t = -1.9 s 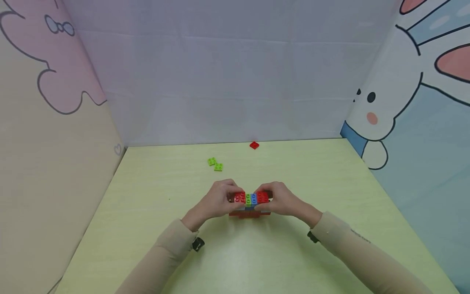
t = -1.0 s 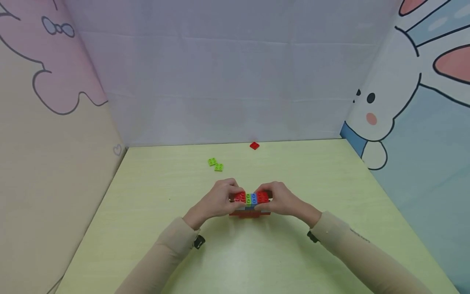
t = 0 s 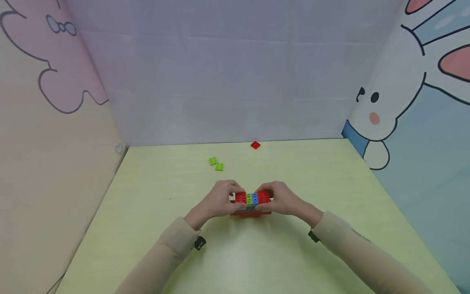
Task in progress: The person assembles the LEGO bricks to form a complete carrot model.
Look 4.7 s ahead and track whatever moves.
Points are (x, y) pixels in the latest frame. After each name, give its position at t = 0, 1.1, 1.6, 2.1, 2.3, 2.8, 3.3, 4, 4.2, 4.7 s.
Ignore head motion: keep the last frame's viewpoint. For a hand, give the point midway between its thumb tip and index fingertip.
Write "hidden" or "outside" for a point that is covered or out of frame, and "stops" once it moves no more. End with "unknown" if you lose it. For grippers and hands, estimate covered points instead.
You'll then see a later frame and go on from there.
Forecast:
small red LEGO plate: (256, 145) (256, 145) (256, 145) (252, 144) (253, 148) (259, 159) (259, 167) (249, 184) (250, 192) (251, 197)
right hand: (254, 202) (262, 165) (256, 154) (252, 152) (253, 153) (259, 160) (258, 168) (249, 188) (249, 195) (250, 200)

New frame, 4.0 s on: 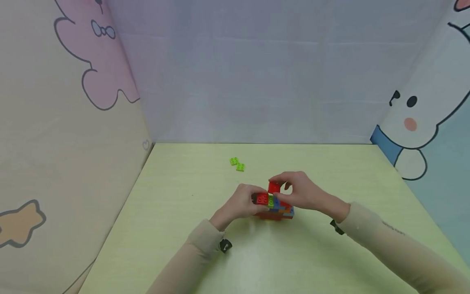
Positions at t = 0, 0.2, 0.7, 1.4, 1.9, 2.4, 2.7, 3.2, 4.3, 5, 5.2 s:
multicolored LEGO carrot model: (275, 207) (275, 208) (274, 209) (275, 208) (274, 209) (275, 208) (275, 209) (275, 208) (271, 199) stops
small red LEGO plate: (274, 187) (274, 194) (275, 200) (276, 200) (276, 201) (276, 199) (277, 199) (277, 200) (272, 188) stops
left hand: (268, 204) (269, 204) (269, 206) (270, 206) (270, 206) (270, 206) (270, 206) (270, 205) (267, 195) (267, 193) (262, 177)
right hand: (271, 191) (270, 197) (271, 203) (271, 203) (271, 203) (271, 202) (272, 202) (272, 201) (269, 192) stops

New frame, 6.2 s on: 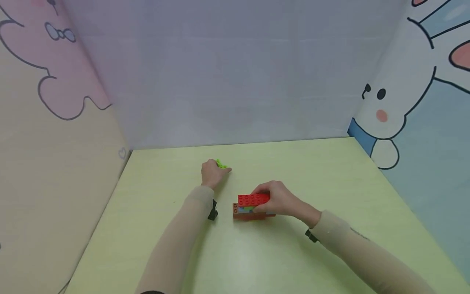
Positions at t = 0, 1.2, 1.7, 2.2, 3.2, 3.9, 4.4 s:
small lime green LEGO plate: (223, 167) (230, 173) (234, 178) (234, 194) (239, 197) stops
left hand: (224, 169) (230, 171) (235, 178) (236, 195) (241, 197) stops

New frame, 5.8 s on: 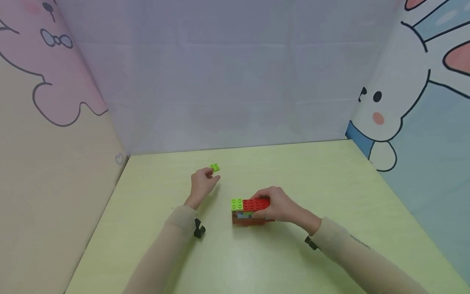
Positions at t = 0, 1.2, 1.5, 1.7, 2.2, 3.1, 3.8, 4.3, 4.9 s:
small lime green LEGO plate: (214, 167) (214, 167) (215, 167) (214, 167) (215, 168) (223, 165) (262, 191) (268, 198) (268, 199)
left hand: (215, 173) (213, 167) (213, 167) (213, 167) (213, 169) (223, 167) (261, 193) (267, 202) (266, 202)

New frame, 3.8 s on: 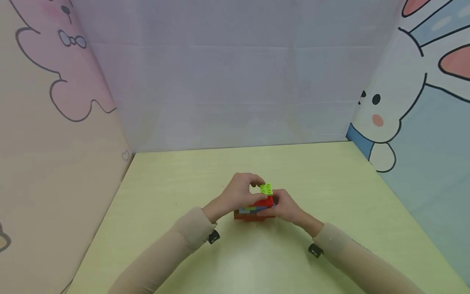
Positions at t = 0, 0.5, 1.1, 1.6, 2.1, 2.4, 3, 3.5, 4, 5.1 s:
multicolored LEGO carrot model: (255, 210) (257, 211) (255, 212) (254, 213) (255, 212) (254, 208) (253, 207) (253, 207) (254, 202) (252, 189)
small red LEGO plate: hidden hidden hidden hidden hidden (255, 200) (254, 201) (254, 200) (255, 196) (252, 179)
small lime green LEGO plate: hidden hidden hidden hidden hidden (239, 202) (237, 200) (237, 200) (238, 194) (237, 177)
small lime green LEGO plate: (267, 189) (272, 196) (272, 197) (271, 199) (272, 197) (272, 198) (271, 198) (271, 198) (271, 194) (267, 176)
left hand: (265, 192) (270, 201) (270, 201) (267, 204) (269, 199) (249, 188) (243, 212) (244, 213) (243, 207) (239, 192)
right hand: (256, 207) (257, 207) (258, 207) (257, 208) (256, 207) (255, 207) (255, 208) (255, 208) (258, 205) (262, 189)

